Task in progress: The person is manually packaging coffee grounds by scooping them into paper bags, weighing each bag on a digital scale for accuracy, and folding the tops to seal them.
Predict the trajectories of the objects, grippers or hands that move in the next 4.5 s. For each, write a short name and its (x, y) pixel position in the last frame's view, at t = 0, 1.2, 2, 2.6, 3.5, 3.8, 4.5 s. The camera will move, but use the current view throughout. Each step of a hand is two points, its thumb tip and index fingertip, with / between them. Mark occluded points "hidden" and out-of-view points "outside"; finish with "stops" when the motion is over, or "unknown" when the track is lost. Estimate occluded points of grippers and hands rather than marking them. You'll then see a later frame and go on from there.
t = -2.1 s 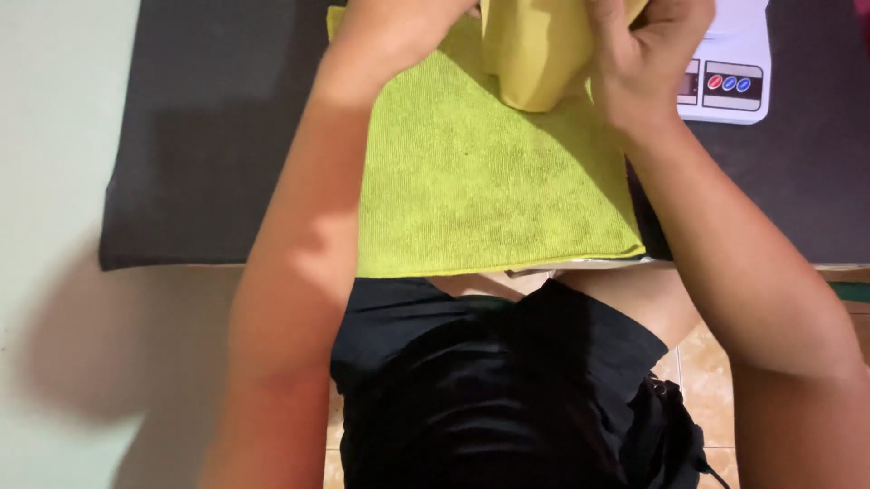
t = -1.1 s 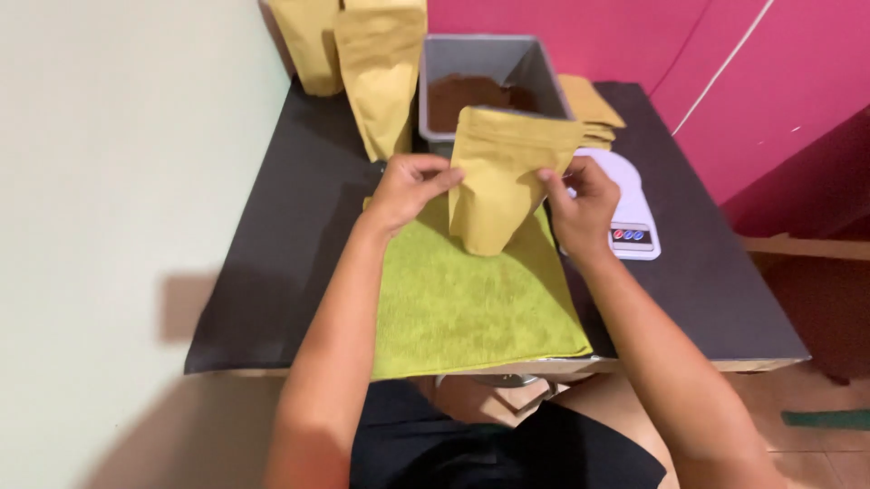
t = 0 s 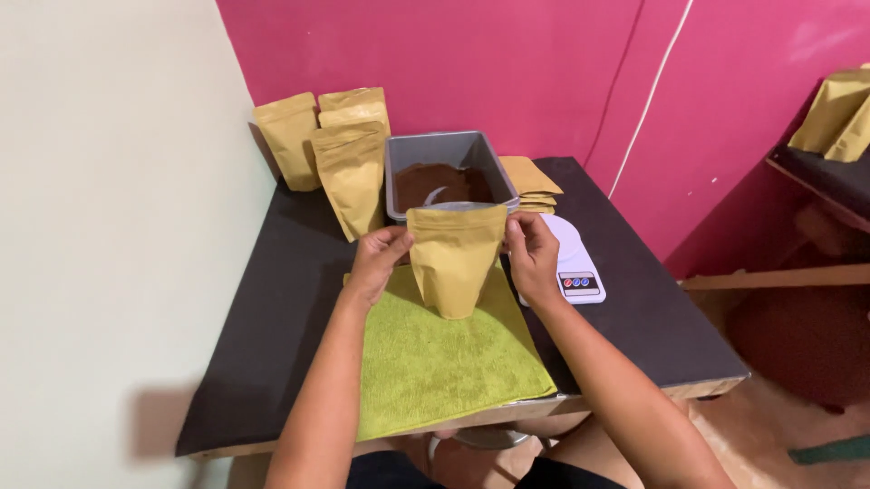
yellow-brown paper pouch: (455, 258) (457, 250) (447, 242) (448, 234) (452, 248) stops
left hand: (416, 232)/(418, 229) (417, 226)/(416, 229) (436, 263)/(431, 251) (435, 240)/(430, 246) (432, 240)/(428, 235) (426, 235)/(422, 225) (422, 231)/(422, 230)
right hand: (512, 220)/(506, 220) (505, 228)/(499, 252) (481, 231)/(484, 250) (476, 235)/(484, 246) (475, 239)/(492, 249) (482, 234)/(484, 234) (483, 235)/(482, 239)

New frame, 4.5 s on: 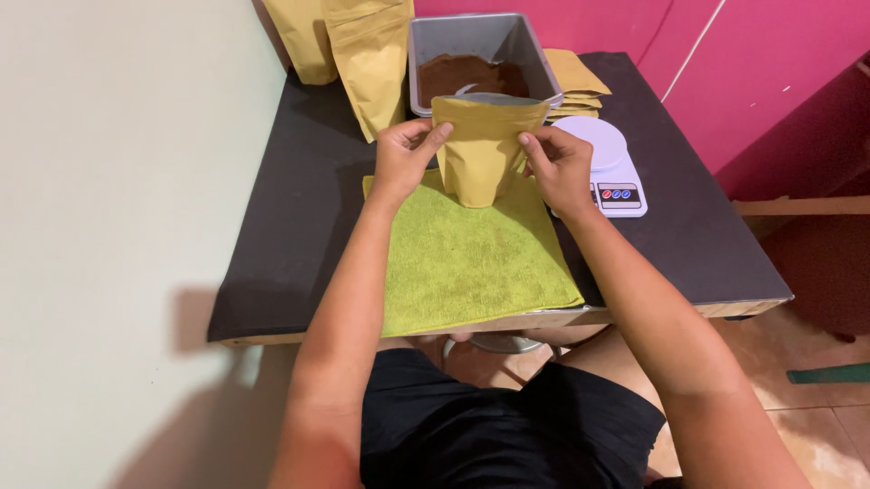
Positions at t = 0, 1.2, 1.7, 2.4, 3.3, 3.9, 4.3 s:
yellow-brown paper pouch: (483, 148) (478, 132) (475, 151) (663, 72) (664, 89) (644, 104) (635, 97)
left hand: (454, 125)/(454, 125) (460, 125)/(457, 129) (448, 122)/(445, 124) (574, 231)/(578, 196) (526, 179)/(525, 162) (477, 177)/(477, 186) (480, 181)/(475, 198)
right hand: (521, 135)/(520, 140) (511, 140)/(512, 136) (497, 156)/(504, 145) (689, 64)/(685, 87) (690, 79)/(684, 101) (681, 85)/(677, 108) (667, 82)/(665, 109)

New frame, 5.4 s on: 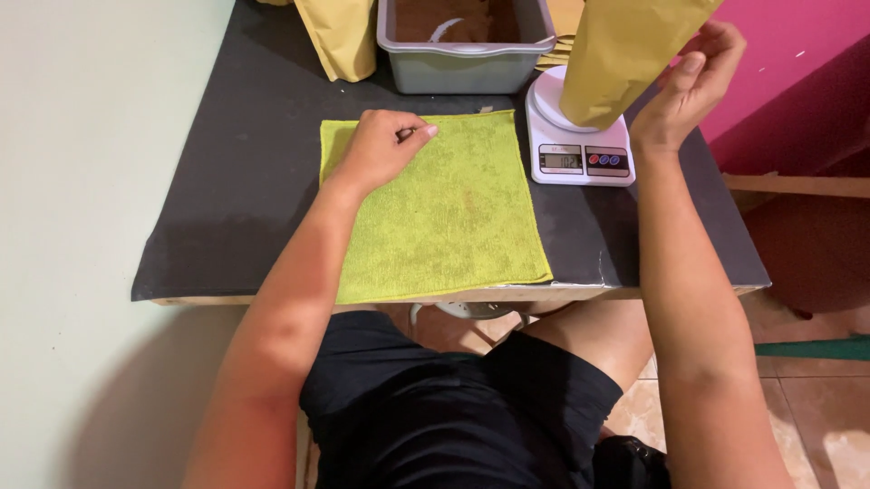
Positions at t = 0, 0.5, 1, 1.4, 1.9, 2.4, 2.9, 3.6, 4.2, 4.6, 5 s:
yellow-brown paper pouch: (629, 49) (612, 27) (448, 81) (437, 93) (414, 105) (420, 93) (400, 73) (376, 77) (338, 80) (318, 76) (332, 83)
gray plastic tub of coffee grounds: (464, 27) (464, 27) (464, 27) (464, 27) (464, 27) (464, 27) (464, 27) (464, 27) (456, 4) (452, 29) (372, 23)
left hand: (434, 127)/(434, 142) (451, 122)/(454, 100) (423, 69)/(432, 31) (413, 48)/(421, 3) (376, 66)/(372, 68) (393, 72)/(384, 73) (358, 36)/(360, 29) (411, 81)/outside (331, 56)/(362, 15) (302, 64)/(354, 11) (315, 83)/(387, 40)
right hand: (700, 55)/(701, 27) (635, 48)/(619, 74) (445, 100)/(469, 120) (437, 100)/(451, 106) (416, 150)/(444, 77) (418, 153)/(437, 96) (417, 139)/(432, 88) (400, 175)/(419, 88) (479, 35)/(477, 56) (471, 78)/(470, 101) (388, 57)/(386, 22)

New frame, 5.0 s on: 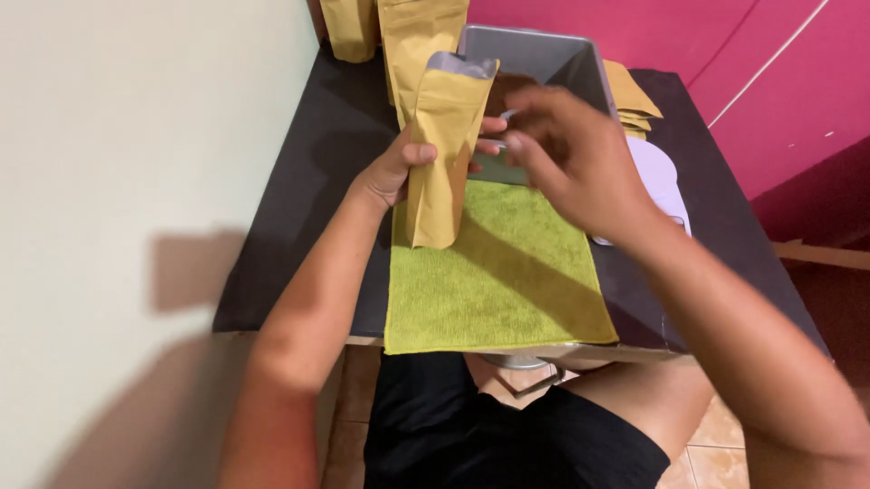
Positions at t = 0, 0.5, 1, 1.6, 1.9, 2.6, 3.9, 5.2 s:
yellow-brown paper pouch: (444, 149) (457, 149) (476, 115) (438, 101) (435, 96) (448, 106) (451, 121) (447, 124)
white plastic spoon: hidden hidden hidden hidden (558, 113) (533, 111) (519, 38) (566, 107)
left hand: (438, 151)/(492, 116) (459, 181)/(498, 132) (471, 174)/(480, 129) (456, 155)/(434, 105) (459, 138)/(421, 92) (462, 152)/(424, 98) (457, 170)/(436, 108) (453, 178)/(433, 114)
right hand: (511, 137)/(509, 107) (485, 76)/(484, 91) (533, 55)/(527, 66) (611, 162)/(603, 153) (585, 105)/(597, 87) (549, 105)/(553, 103) (538, 16)/(541, 9) (597, 92)/(598, 89)

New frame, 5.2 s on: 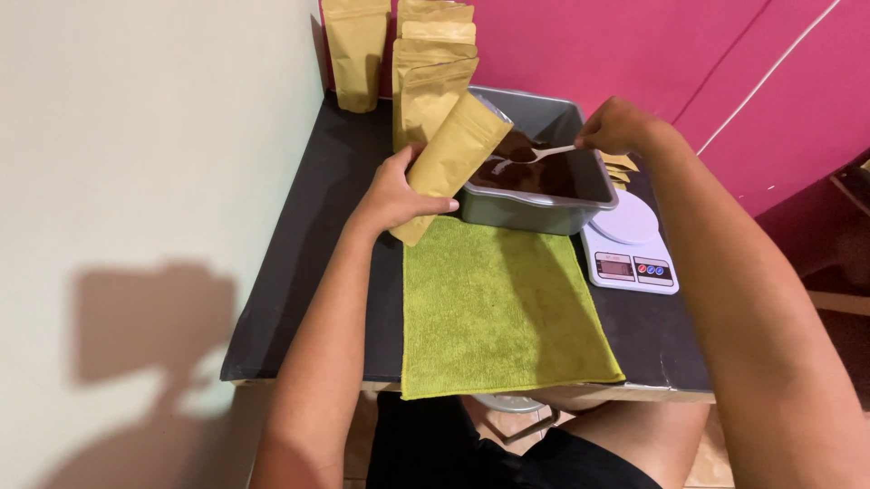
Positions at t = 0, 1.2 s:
white plastic spoon: (548, 152) (550, 85)
right hand: (575, 140)/(576, 138) (595, 69)/(592, 71)

